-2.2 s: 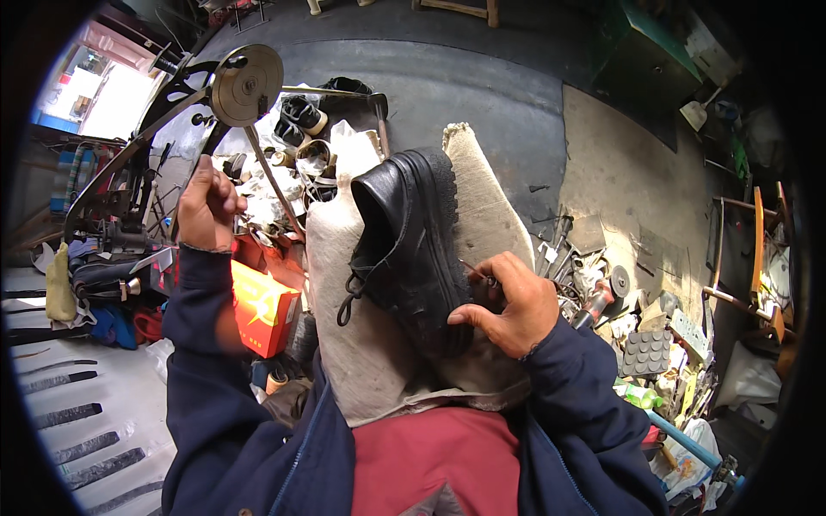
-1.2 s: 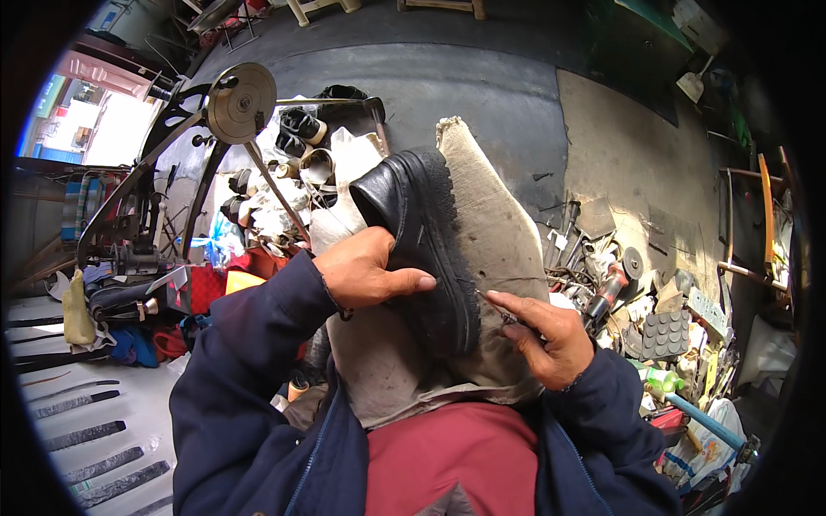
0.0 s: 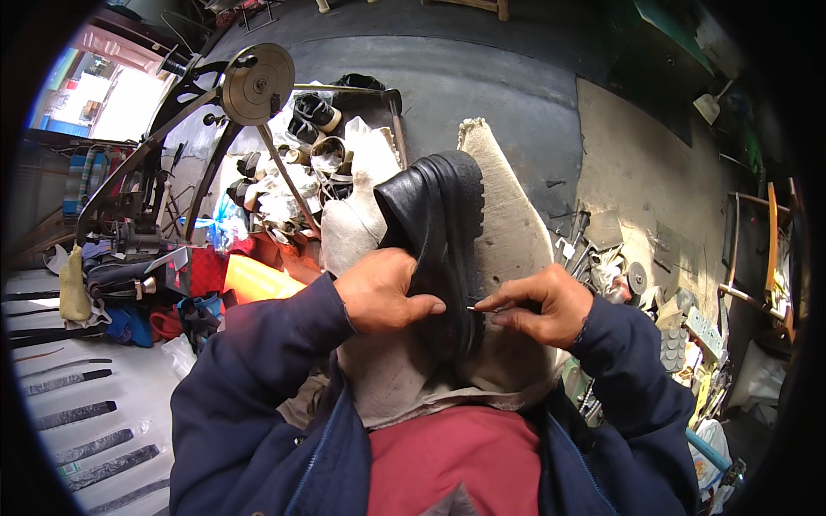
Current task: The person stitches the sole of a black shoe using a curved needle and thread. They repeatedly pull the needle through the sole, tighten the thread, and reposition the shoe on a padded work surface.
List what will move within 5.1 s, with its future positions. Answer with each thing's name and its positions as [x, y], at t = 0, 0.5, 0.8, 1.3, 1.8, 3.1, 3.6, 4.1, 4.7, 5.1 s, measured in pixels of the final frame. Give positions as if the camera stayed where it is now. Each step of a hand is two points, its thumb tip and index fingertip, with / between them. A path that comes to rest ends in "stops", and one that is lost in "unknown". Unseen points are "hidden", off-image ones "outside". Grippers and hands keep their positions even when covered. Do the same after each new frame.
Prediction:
black leather shoe: [444, 250] [435, 246] [430, 239] [425, 238] [422, 235] [431, 251] [443, 238] [448, 219] [442, 222] [440, 224]
stitching needle (awl): [476, 308] [465, 309] [460, 293] hidden hidden [471, 312] [495, 292] [495, 286] [495, 279] [537, 292]
left hand: [443, 308]/[404, 300] [432, 310]/[440, 291] [432, 305]/[437, 291] [364, 249]/[366, 251] [282, 215]/[277, 226] [430, 335]/[377, 330] [455, 295]/[413, 286] [456, 269]/[418, 264] [441, 274]/[394, 281] [435, 265]/[434, 258]
right hand: [504, 316]/[479, 306] [474, 322]/[472, 305] [463, 320]/[469, 299] [458, 312]/[468, 294] [457, 313]/[466, 295] [473, 316]/[479, 303] [494, 298]/[503, 287] [489, 279]/[505, 262] [475, 301]/[522, 270] [519, 301]/[543, 294]

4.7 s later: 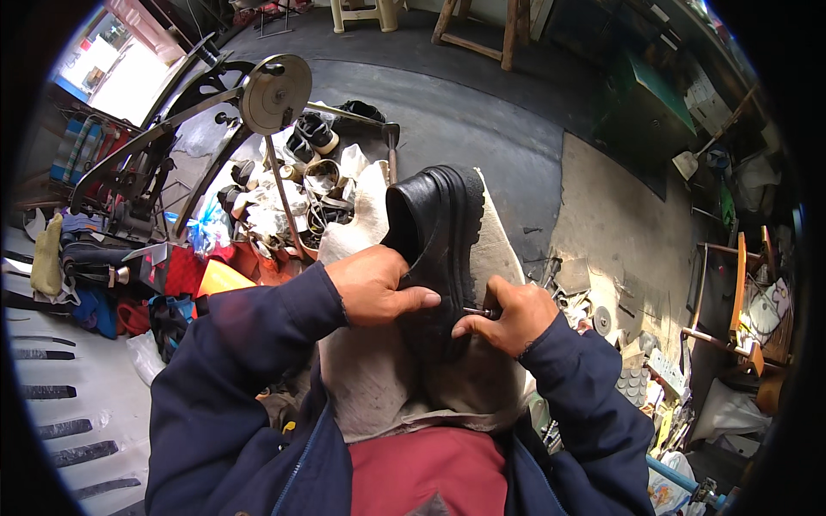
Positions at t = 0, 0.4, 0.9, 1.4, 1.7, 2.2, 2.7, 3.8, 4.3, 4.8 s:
black leather shoe: [439, 255] [437, 257] [427, 262] [425, 279] [428, 269] [421, 271] [422, 271] [437, 263] [439, 278] [442, 272]
stitching needle (awl): [478, 311] [514, 325] [479, 297] [476, 313] [459, 321] [460, 323] [458, 325] [495, 334] [492, 328] [483, 346]
thin dark thread: hidden [491, 313] [503, 307] hidden hidden hidden hidden [482, 326] [474, 332] [469, 325]
left hand: [434, 301]/[388, 304] [430, 293]/[427, 287] [419, 300]/[413, 300] [418, 323]/[404, 313] [405, 315]/[386, 296] [300, 248]/[276, 257] [303, 254]/[291, 225] [436, 346]/[455, 310] [424, 320]/[444, 306] [440, 326]/[449, 321]
right hand: [458, 329]/[502, 305] [497, 332]/[518, 327] [477, 313]/[456, 307] [453, 340]/[479, 325] [435, 341]/[464, 318] [434, 340]/[461, 317] [442, 347]/[448, 330] [489, 339]/[483, 349] [493, 339]/[481, 346] [489, 362]/[478, 342]

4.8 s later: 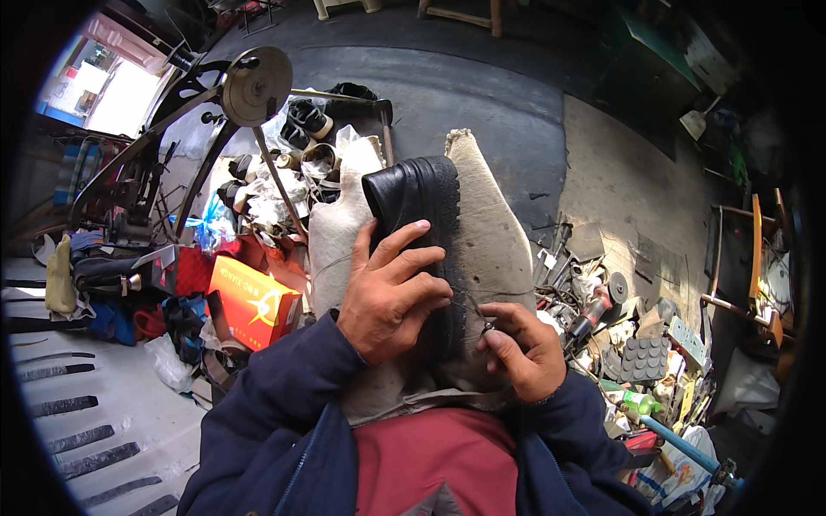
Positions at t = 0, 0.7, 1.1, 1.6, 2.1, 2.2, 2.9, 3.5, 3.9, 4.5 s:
black leather shoe: [432, 243] [429, 244] [426, 226] [427, 223] [415, 226] [416, 223] [420, 232] [420, 256] stops
stitching needle (awl): [483, 319] [630, 274] [505, 272] hidden hidden hidden hidden [484, 292] [498, 301] [490, 313]
thin dark thread: [467, 297] hidden hidden hidden hidden hidden hidden [353, 190] [321, 181] [324, 214]
left hand: [435, 300]/[443, 294] [442, 280]/[440, 273] [459, 276]/[453, 268] [439, 261]/[433, 241] [378, 262]/[371, 240] [377, 268]/[368, 251] [329, 170]/[350, 188] [313, 125]/[319, 149] [259, 120]/[268, 140] [249, 146]/[251, 164]
right hand: [490, 336]/[478, 315] [634, 263]/[621, 247] [485, 285]/[493, 285] [531, 258]/[516, 274] [484, 268]/[479, 272] [482, 270]/[480, 274] [444, 312]/[476, 292] [446, 322]/[487, 309] [447, 324]/[488, 306] [445, 322]/[489, 321]

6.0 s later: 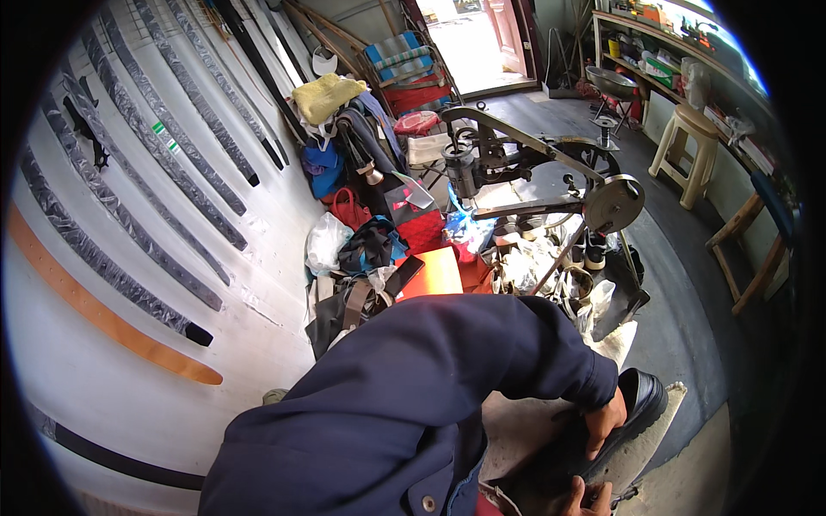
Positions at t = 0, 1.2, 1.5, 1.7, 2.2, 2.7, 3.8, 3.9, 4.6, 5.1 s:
black leather shoe: [613, 436] [626, 423] [622, 426] [617, 422] [610, 412] [610, 410] [610, 415] [609, 415] [605, 410] [600, 409]
stitching needle (awl): hidden hidden hidden hidden [592, 464] [589, 461] [623, 496] [629, 498] [580, 470] [577, 471]
left hand: [584, 462]/[588, 440] [592, 448]/[597, 431] [595, 452]/[595, 434] [590, 451]/[574, 423] [586, 443]/[584, 440] [584, 442]/[583, 440] [582, 439]/[557, 421] [581, 439]/[556, 419] [581, 435]/[571, 431] [574, 428]/[551, 413]
right hand: [573, 477]/[579, 494] [627, 498]/[630, 496] outside/[625, 511] outside/[599, 495] [574, 495]/[596, 469] [578, 488]/[593, 465] [621, 489]/[617, 498] [624, 493]/[625, 497] [552, 506]/[582, 477] [556, 508]/[581, 479]

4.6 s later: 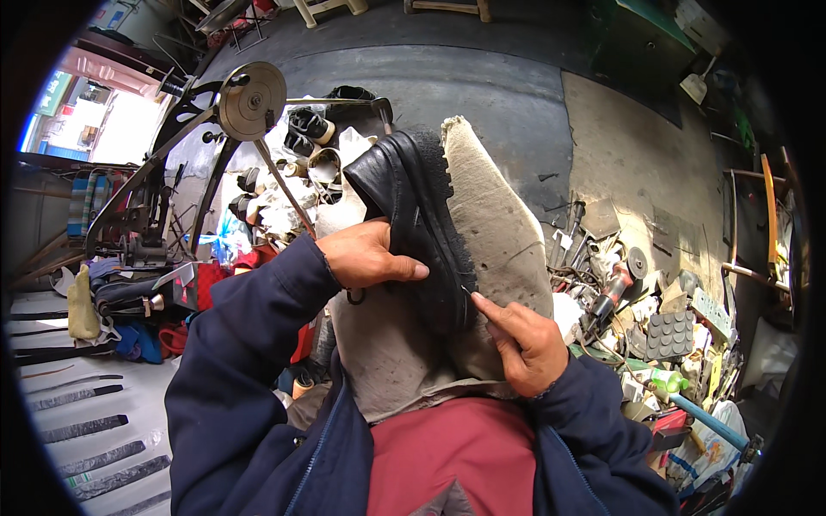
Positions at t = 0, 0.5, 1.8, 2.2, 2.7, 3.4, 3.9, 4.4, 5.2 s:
left hand: [424, 273]/[422, 274] [419, 271]/[390, 284] [419, 272]/[412, 274] [421, 273]/[388, 284] [425, 273]/[384, 293] [435, 279]/[389, 300] [427, 281]/[424, 280] [423, 280]/[403, 290] [370, 236]/[373, 236]
right hand: [497, 337]/[477, 296] [503, 335]/[478, 298] [488, 318]/[471, 283] [497, 331]/[470, 295] [487, 332]/[468, 298] [490, 308]/[469, 295] [471, 309]/[467, 297] [460, 305]/[464, 291] [466, 302]/[467, 290]

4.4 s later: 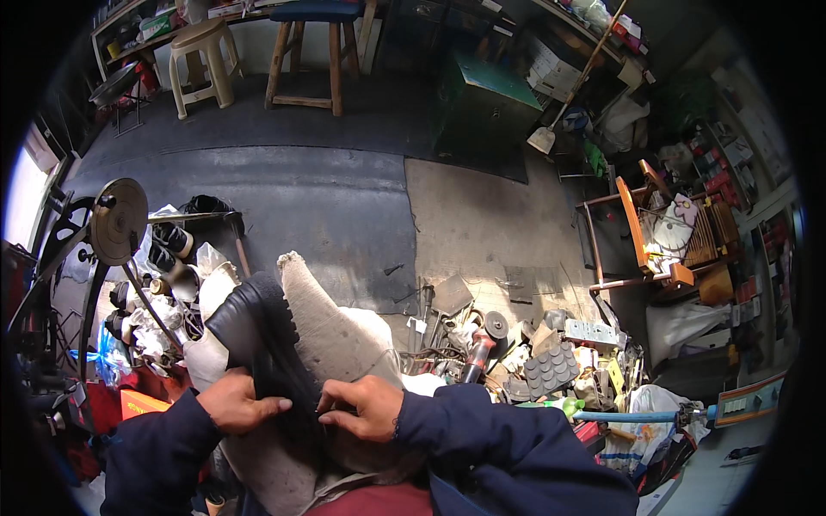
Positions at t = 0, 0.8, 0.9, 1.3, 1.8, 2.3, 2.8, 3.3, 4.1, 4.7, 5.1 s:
stitching needle (awl): [319, 413] hidden hidden hidden hidden hidden hidden [329, 395] [314, 399] [331, 397] [332, 396]
left hand: [287, 404]/[273, 413] [232, 373]/[235, 372] [223, 362]/[217, 362] [212, 363]/[218, 380] [295, 422]/[239, 425] [301, 419]/[256, 429] [291, 392]/[262, 409] [291, 392]/[259, 409] [280, 380]/[280, 377] [282, 400]/[270, 395] [230, 381]/[215, 366]
right hand: [324, 420]/[325, 407] [329, 415]/[328, 404] [329, 415]/[328, 403] [329, 414]/[328, 403] [331, 418]/[331, 404] [331, 414]/[330, 402] [326, 401]/[328, 385] [320, 416]/[340, 381] [329, 417]/[303, 406] [310, 418]/[333, 392] [310, 418]/[329, 390]

